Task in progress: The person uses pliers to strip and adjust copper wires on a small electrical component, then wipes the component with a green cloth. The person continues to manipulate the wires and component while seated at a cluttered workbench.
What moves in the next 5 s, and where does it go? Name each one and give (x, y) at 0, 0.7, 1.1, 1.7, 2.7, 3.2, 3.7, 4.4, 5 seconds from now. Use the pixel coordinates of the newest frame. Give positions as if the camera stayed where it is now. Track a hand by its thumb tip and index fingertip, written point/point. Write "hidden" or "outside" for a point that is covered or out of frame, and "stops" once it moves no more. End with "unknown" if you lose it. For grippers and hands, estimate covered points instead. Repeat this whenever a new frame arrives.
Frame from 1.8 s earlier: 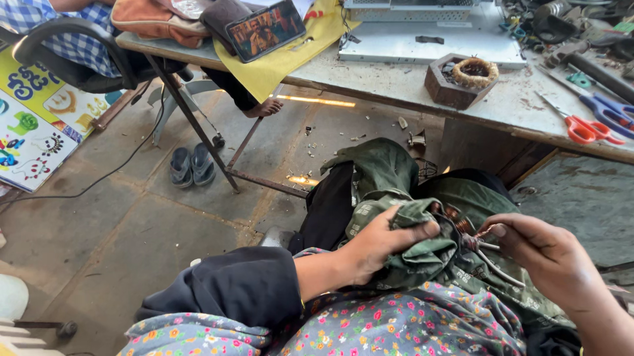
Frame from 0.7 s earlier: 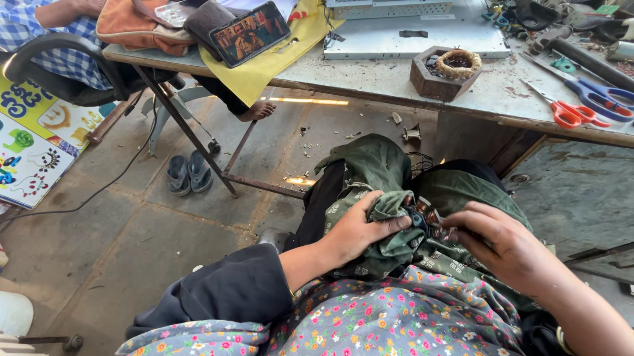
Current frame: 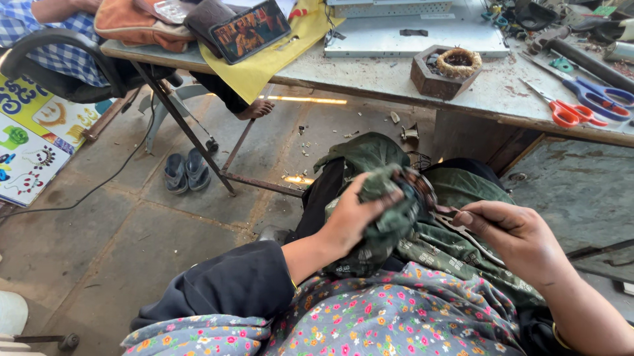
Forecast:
motor stator with copper coils: (411, 192) (388, 182) (378, 175) (375, 174) (383, 179) (375, 166) (389, 176) (397, 186) (410, 217)
green patterned cloth: (384, 220) (372, 222) (370, 218) (367, 218) (371, 219) (370, 213) (374, 218) (379, 218) (376, 226)
needle-nose pliers: (458, 227) (458, 227) (458, 227) (484, 240) (472, 223) (448, 228) (447, 224) (451, 225) (468, 252)
strand of copper wire: (448, 210) (455, 191) (461, 181) (465, 182) (468, 183) (478, 181) (486, 191) (468, 206) (440, 221)
left hand: (394, 197)/(395, 174) (372, 180)/(385, 191) (365, 176)/(377, 182) (365, 175)/(376, 185) (373, 179)/(378, 179) (362, 171)/(372, 171) (372, 186)/(375, 174) (381, 197)/(377, 181) (389, 227)/(393, 195)
right hand: (465, 221)/(458, 218) (442, 247)/(442, 227) (498, 259)/(493, 250) (503, 258)/(493, 239) (481, 234)/(488, 233) (470, 242)/(434, 237) (462, 243)/(433, 238) (463, 244)/(451, 251) (490, 276)/(464, 304)

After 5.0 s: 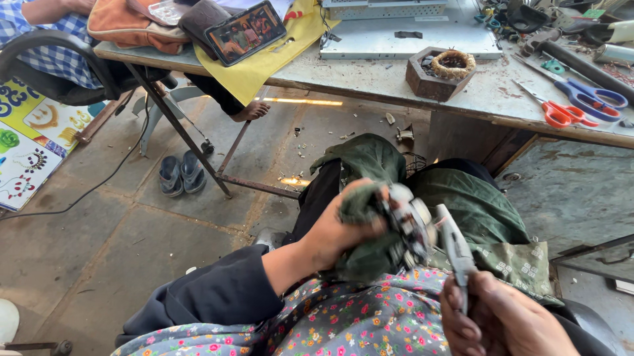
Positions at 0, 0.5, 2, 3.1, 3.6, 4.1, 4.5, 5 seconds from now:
motor stator with copper coils: (404, 218) (374, 179) (367, 169) (405, 189) (393, 214) (374, 223) (351, 175) (378, 183)
green patterned cloth: (371, 227) (353, 217) (357, 206) (367, 215) (357, 227) (345, 228) (335, 207) (358, 210)
needle-nose pliers: (459, 253) (457, 241) (446, 257) (464, 230) (489, 219) (497, 215) (504, 213) (437, 248)
strand of copper wire: (434, 222) (420, 203) (433, 194) (436, 194) (447, 194) (446, 193) (450, 174) (475, 190)
left hand: (383, 228)/(387, 196) (353, 186)/(360, 167) (350, 183)/(336, 155) (383, 192)/(380, 172) (380, 218)/(381, 197) (358, 221)/(360, 203) (342, 176)/(338, 157) (365, 190)/(348, 165)
right hand: (484, 275)/(459, 303) (471, 270)/(456, 286) (461, 273)/(427, 262) (466, 250)/(454, 258) (498, 239)/(484, 241) (508, 236)/(493, 237) (506, 222)/(486, 225) (449, 268)/(427, 259)

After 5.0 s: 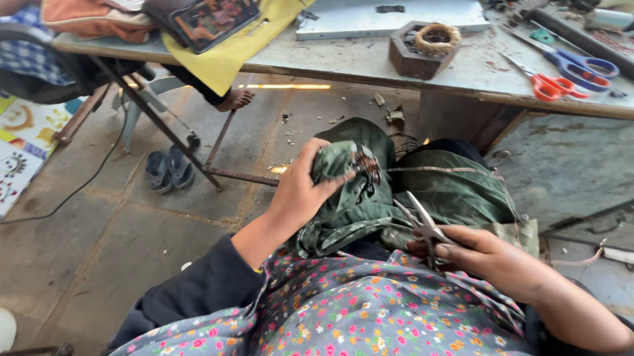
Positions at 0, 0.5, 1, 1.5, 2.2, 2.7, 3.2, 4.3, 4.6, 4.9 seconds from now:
motor stator with copper coils: (364, 168) (377, 176) (383, 183) (368, 178) (385, 172) (385, 173) (373, 185) (385, 182) (390, 184) (369, 166)
green patterned cloth: (345, 198) (356, 203) (347, 204) (339, 206) (361, 200) (361, 201) (346, 205) (360, 205) (363, 208) (350, 197)
needle-nose pliers: (429, 230) (435, 218) (483, 195) (499, 194) (432, 216) (429, 217) (457, 203) (430, 225) (436, 219) (446, 219)
strand of copper wire: (466, 170) (493, 194) (507, 164) (454, 171) (484, 171) (482, 198) (482, 172) (494, 165) (490, 181) (487, 194)
left hand: (350, 176)/(331, 151) (355, 191)/(348, 156) (361, 192)/(354, 163) (354, 180)/(350, 163) (359, 187)/(350, 155) (358, 187)/(350, 150) (355, 191)/(351, 158) (359, 194)/(350, 164) (360, 200)/(356, 167) (352, 173)/(335, 145)
right hand: (441, 251)/(419, 242) (440, 241)/(428, 237) (498, 227)/(477, 223) (506, 216)/(487, 208) (437, 238)/(422, 220) (434, 238)/(424, 231) (462, 232)/(446, 223) (437, 246)/(419, 236) (442, 239)/(424, 230) (454, 245)/(438, 240)

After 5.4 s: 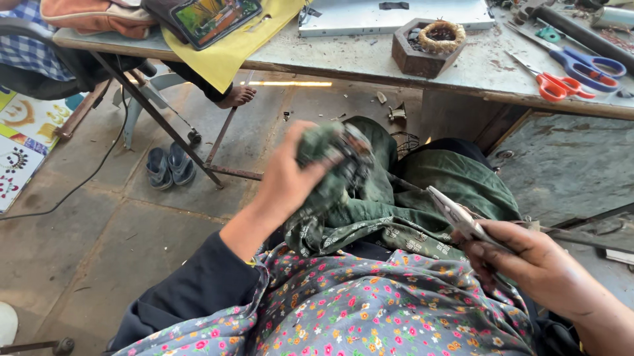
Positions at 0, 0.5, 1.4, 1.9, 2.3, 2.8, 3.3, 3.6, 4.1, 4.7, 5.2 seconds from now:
motor stator with copper coils: (353, 153) (340, 162) (378, 175) (382, 175) (373, 160) (375, 177) (360, 156) (376, 191) (357, 161) (368, 162) (377, 161)
green patterned cloth: (332, 190) (317, 192) (355, 202) (358, 202) (347, 196) (351, 201) (335, 191) (342, 211) (339, 197) (350, 195) (352, 196)
needle-nose pliers: (462, 221) (476, 219) (428, 218) (428, 216) (436, 205) (445, 227) (427, 241) (486, 196) (473, 206) (428, 220) (430, 218)
strand of copper wire: (481, 216) (430, 195) (464, 207) (427, 190) (407, 180) (404, 191) (422, 190) (433, 189) (420, 184) (439, 192) (478, 212)
left hand: (335, 158)/(318, 134) (319, 167)/(306, 136) (366, 188)/(343, 162) (355, 187)/(344, 153) (353, 171)/(347, 156) (354, 182)/(344, 152) (343, 160)/(328, 133) (355, 196)/(352, 168) (345, 166)/(328, 147) (346, 178)/(331, 150) (360, 169)/(343, 144)
right hand: (473, 249)/(455, 237) (502, 250)/(489, 237) (435, 240)/(420, 226) (429, 238)/(421, 225) (439, 230)/(424, 218) (453, 249)/(441, 243) (437, 272)/(434, 262) (490, 223)/(473, 209) (488, 233)/(470, 223) (442, 238)/(422, 228) (441, 238)/(417, 242)

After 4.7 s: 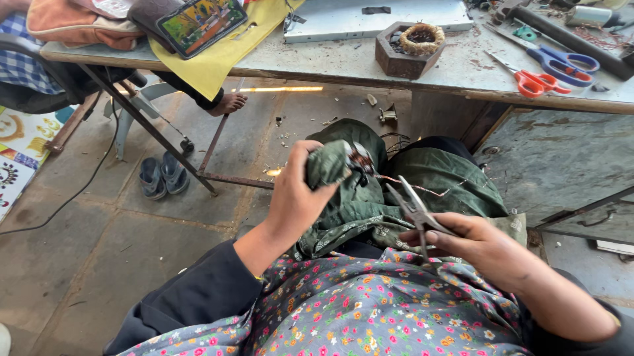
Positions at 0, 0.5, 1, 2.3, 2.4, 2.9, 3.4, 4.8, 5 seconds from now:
motor stator with copper coils: (358, 162) (367, 161) (353, 163) (374, 195) (378, 201) (365, 187) (357, 172) (373, 200) (324, 141)
green patterned cloth: (342, 196) (343, 197) (333, 199) (350, 214) (354, 218) (339, 212) (345, 206) (344, 212) (314, 188)
needle-nose pliers: (420, 218) (421, 215) (451, 207) (430, 222) (428, 221) (440, 204) (458, 196) (473, 181) (488, 193)
strand of copper wire: (428, 190) (467, 208) (405, 184) (410, 162) (418, 167) (424, 161) (425, 174) (500, 161) (428, 166)
left hand: (337, 179)/(321, 152) (349, 169)/(333, 146) (342, 167)/(331, 148) (368, 213)/(360, 197) (372, 220)/(363, 203) (355, 199)/(352, 179) (349, 182)/(338, 161) (362, 214)/(352, 189) (316, 154)/(301, 134)
right hand: (434, 235)/(414, 225) (432, 234)/(410, 240) (456, 227)/(443, 227) (441, 244)/(421, 227) (435, 245)/(419, 234) (443, 228)/(431, 221) (468, 219)/(451, 205) (482, 209)/(463, 204) (503, 224)/(487, 220)

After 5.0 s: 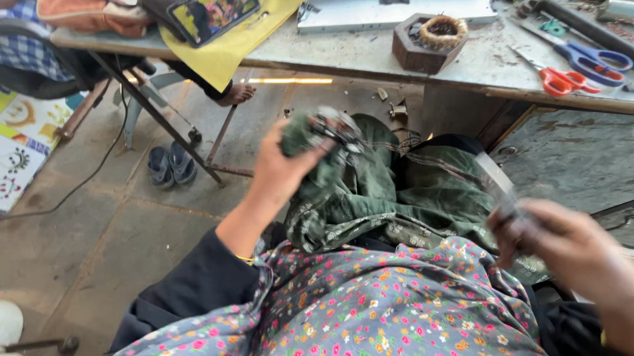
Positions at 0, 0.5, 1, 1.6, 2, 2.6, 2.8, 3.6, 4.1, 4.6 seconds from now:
motor stator with copper coils: (335, 134) (304, 129) (313, 133) (308, 129) (359, 154) (394, 178) (395, 178) (339, 149) (376, 149) (433, 188)
green patterned cloth: (323, 183) (312, 187) (321, 186) (321, 182) (349, 192) (370, 206) (369, 207) (341, 196) (375, 188) (404, 213)
needle-nose pliers: (503, 194) (489, 201) (588, 149) (602, 212) (527, 201) (443, 212) (451, 215) (454, 207) (486, 229) (483, 232)
strand of copper wire: (441, 164) (453, 137) (485, 112) (445, 119) (459, 150) (482, 202) (498, 210) (477, 177) (465, 159) hidden
left hand: (326, 148)/(312, 127) (302, 136)/(298, 127) (301, 138)/(313, 140) (301, 139)/(307, 134) (350, 167)/(346, 155) (386, 207)/(369, 181) (385, 204)/(369, 180) (338, 169)/(331, 158) (372, 169)/(364, 146) (422, 215)/(405, 194)
right hand: (517, 226)/(501, 222) (500, 221)/(480, 219) (589, 169)/(557, 159) (579, 246)/(569, 240) (535, 226)/(503, 210) (454, 234)/(431, 217) (462, 232)/(437, 228) (462, 227)/(441, 225) (499, 252)/(474, 239) (493, 258)/(468, 242)

